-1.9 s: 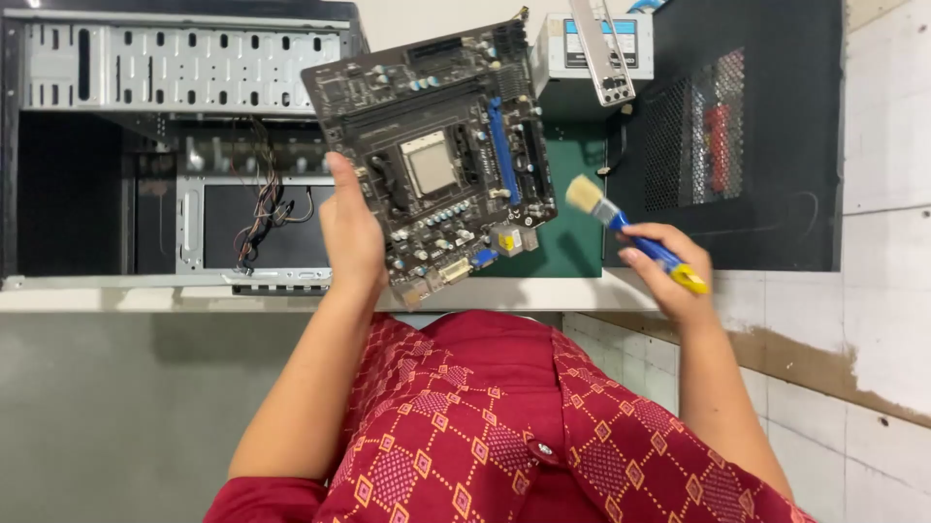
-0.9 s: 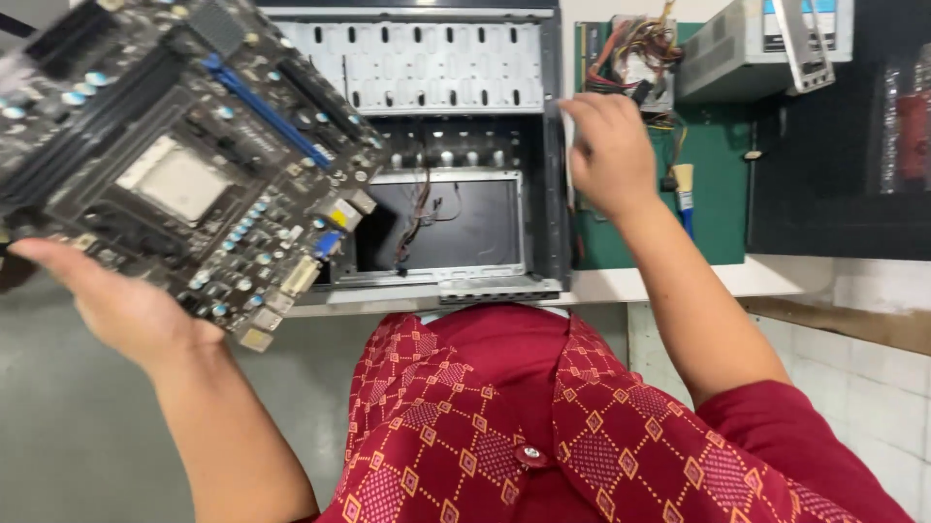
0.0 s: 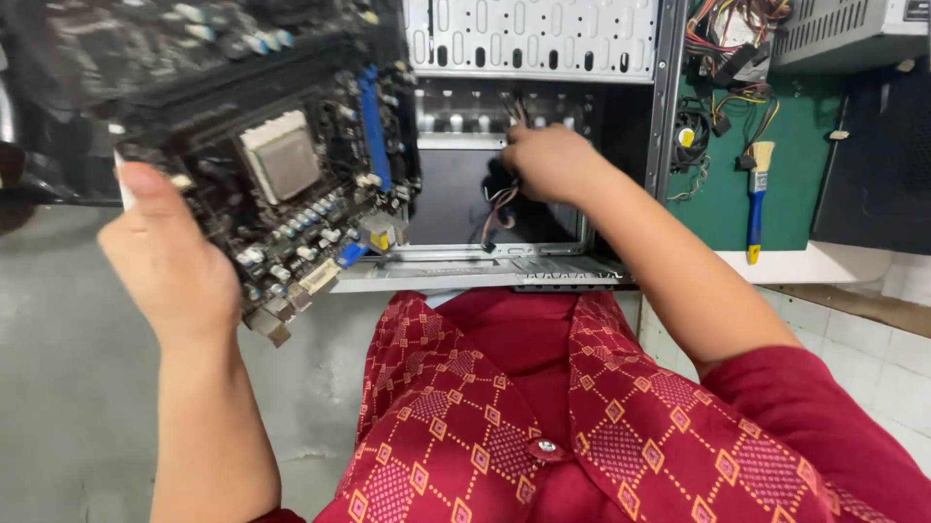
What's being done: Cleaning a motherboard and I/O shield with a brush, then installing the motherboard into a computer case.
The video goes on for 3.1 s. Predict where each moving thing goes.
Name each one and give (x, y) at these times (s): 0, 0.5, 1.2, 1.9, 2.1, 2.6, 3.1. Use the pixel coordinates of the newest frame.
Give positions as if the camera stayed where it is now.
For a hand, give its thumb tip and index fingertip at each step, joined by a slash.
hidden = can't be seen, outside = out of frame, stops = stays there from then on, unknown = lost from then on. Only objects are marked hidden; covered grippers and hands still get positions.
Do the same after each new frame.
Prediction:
black motherboard: (269, 153) (407, 157) (444, 163) (477, 154) (489, 163) (481, 171) (469, 179)
bundle of colored case wires: (505, 182) (646, 111) (654, 101) stops
left hand: (133, 164)/(157, 249) (308, 165)/(292, 222) (368, 126)/(338, 179) (400, 121)/(374, 172) (414, 132)/(389, 178) (409, 137)/(401, 170) (397, 135)/(394, 173)
right hand: (531, 179)/(516, 172) (611, 65)/(614, 85) (622, 56)/(620, 77) (623, 56)/(621, 74) (623, 54)/(624, 74) stops

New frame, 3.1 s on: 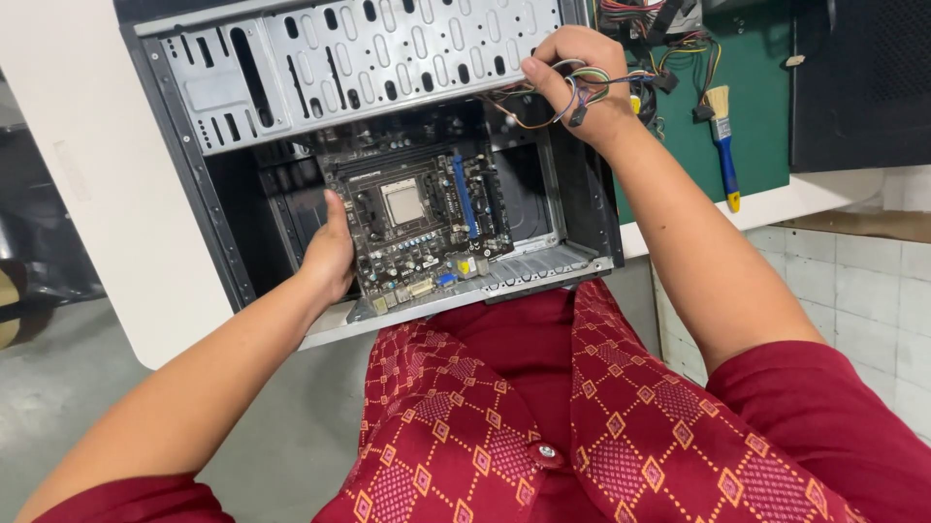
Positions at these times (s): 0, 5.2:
bundle of colored case wires: (579, 90) (490, 61)
left hand: (330, 188)/(347, 217) (377, 228)/(366, 244)

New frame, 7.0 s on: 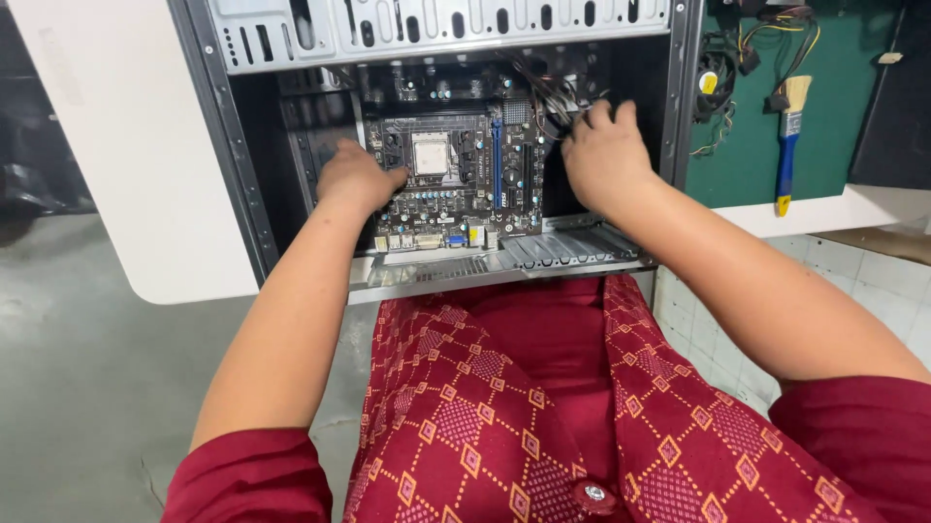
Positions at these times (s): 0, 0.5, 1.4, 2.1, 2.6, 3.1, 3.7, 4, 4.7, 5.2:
black motherboard: (452, 174) (456, 174) (456, 161) (458, 130) (490, 139) stops
blue and yellow brush: (788, 147) (788, 147) (788, 147) (788, 147) (788, 147) (800, 134) (826, 160) outside outside (919, 155)
left hand: (412, 180)/(349, 161) (411, 178)/(371, 193) (409, 167)/(371, 180) (411, 132)/(374, 150) (512, 114)/(448, 142) outside outside outside outside outside
right hand: (580, 155)/(574, 146) (547, 179)/(556, 176) (543, 152)/(562, 133) (550, 151)/(559, 108) (738, 119)/(723, 92) (831, 172)/(856, 141) (912, 182)/(902, 178) outside outside outside

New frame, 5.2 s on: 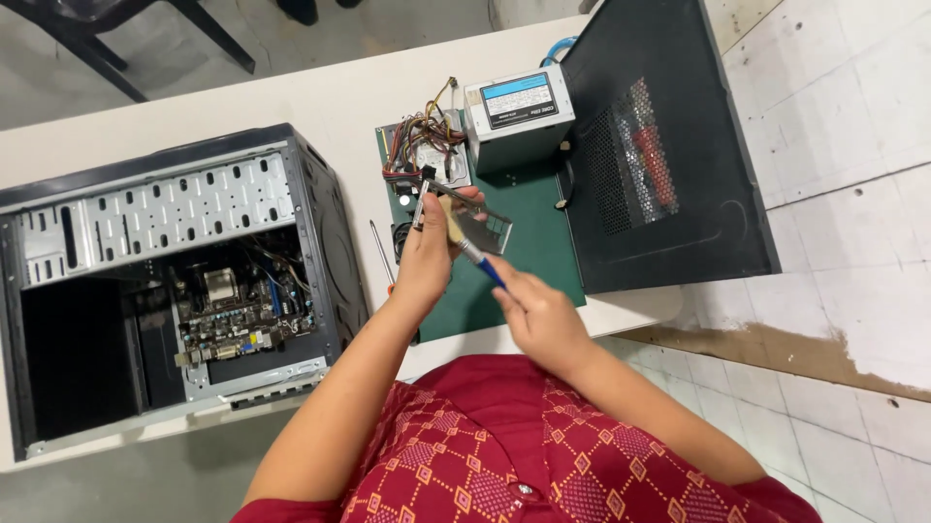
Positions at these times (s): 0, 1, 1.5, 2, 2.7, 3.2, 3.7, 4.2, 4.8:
blue and yellow brush: (487, 269) (480, 280) (477, 288) (484, 292) (509, 274) (488, 274) (488, 255) (485, 259) (507, 238)
metal I/O shield: (465, 218) (420, 237) (411, 272) (397, 274) (415, 294) (406, 286) (401, 286) (403, 284) (412, 289)
left hand: (423, 196)/(472, 187) (418, 218)/(441, 216) (409, 228)/(440, 233) (386, 231)/(415, 231) (418, 255)/(438, 255) (400, 241)/(437, 248) (394, 242)/(436, 251) (394, 241)/(432, 250) (404, 242)/(444, 254)
right hand: (501, 291)/(490, 261) (490, 295)/(483, 278) (487, 296)/(480, 286) (495, 309)/(473, 268) (496, 257)/(495, 270) (468, 282)/(462, 285) (468, 262)/(463, 261) (469, 271)/(464, 273) (483, 246)/(479, 245)

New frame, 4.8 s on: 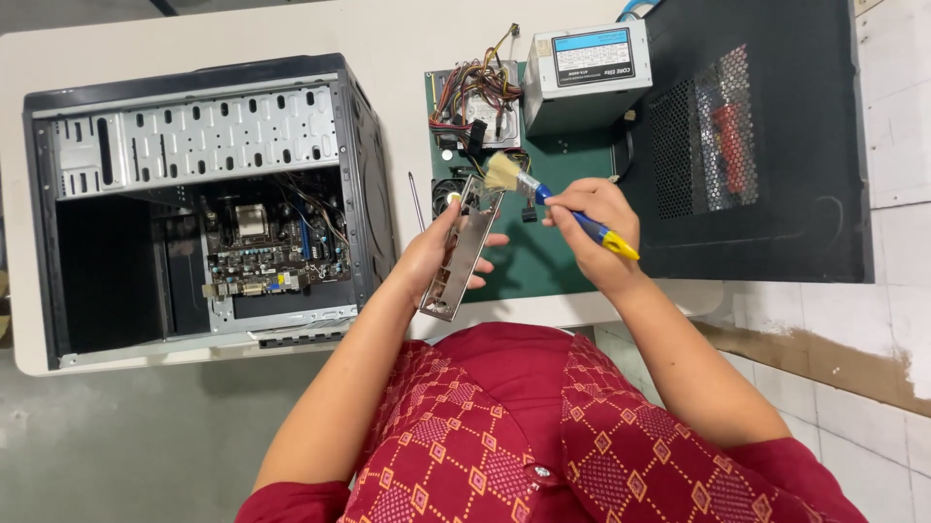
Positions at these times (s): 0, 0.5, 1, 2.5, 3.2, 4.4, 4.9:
blue and yellow brush: (561, 208) (560, 209) (549, 218) (524, 235) (482, 317) (521, 263) (552, 231)
metal I/O shield: (461, 250) (464, 249) (462, 249) (448, 257) (438, 240) (460, 241) (462, 258)
left hand: (456, 198)/(494, 216) (463, 201)/(498, 219) (459, 198)/(493, 219) (442, 209)/(476, 223) (426, 201)/(464, 214) (450, 208)/(473, 216) (461, 232)/(470, 221)
right hand: (548, 212)/(543, 211) (547, 217)/(545, 222) (535, 219)/(534, 223) (483, 227)/(476, 228) (435, 308)/(432, 312) (472, 258)/(466, 258) (512, 220)/(503, 218)

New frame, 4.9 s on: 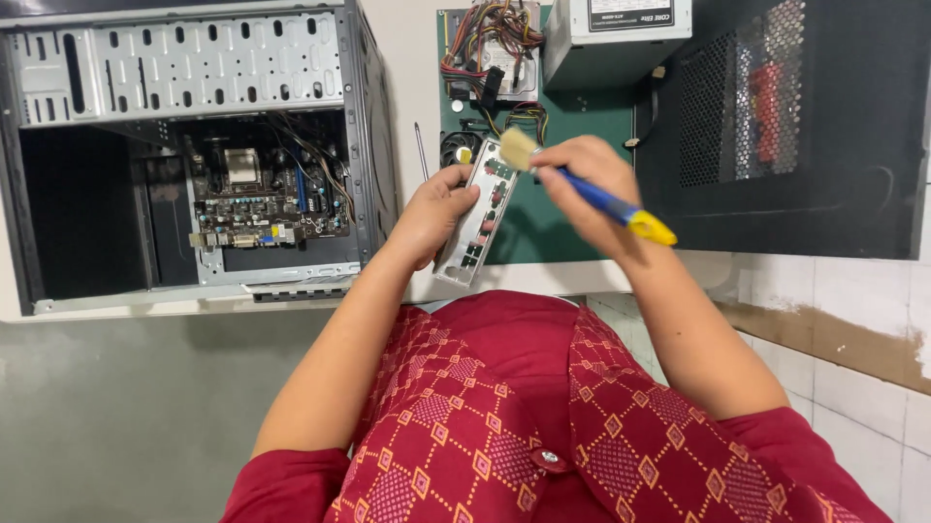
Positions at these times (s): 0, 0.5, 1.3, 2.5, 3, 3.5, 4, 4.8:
blue and yellow brush: (585, 189) (585, 178) (481, 202) stops
metal I/O shield: (479, 215) (463, 223) (150, 207) (167, 244) (193, 258) (195, 286) (200, 292) (185, 293)
left hand: (480, 187)/(489, 175) (456, 190)/(469, 180) (146, 218)/(151, 166) (136, 245)/(142, 239) (37, 328)/(60, 352) (103, 304)/(183, 285) (164, 326)/(207, 305) (139, 329)/(188, 306)
right hand: (542, 173)/(533, 171) (539, 160)/(532, 160) (436, 172)/(442, 140) (187, 245)/(208, 244) (221, 264)/(232, 265) (222, 284)/(234, 279) (213, 292)/(235, 291) (203, 291)/(215, 283)

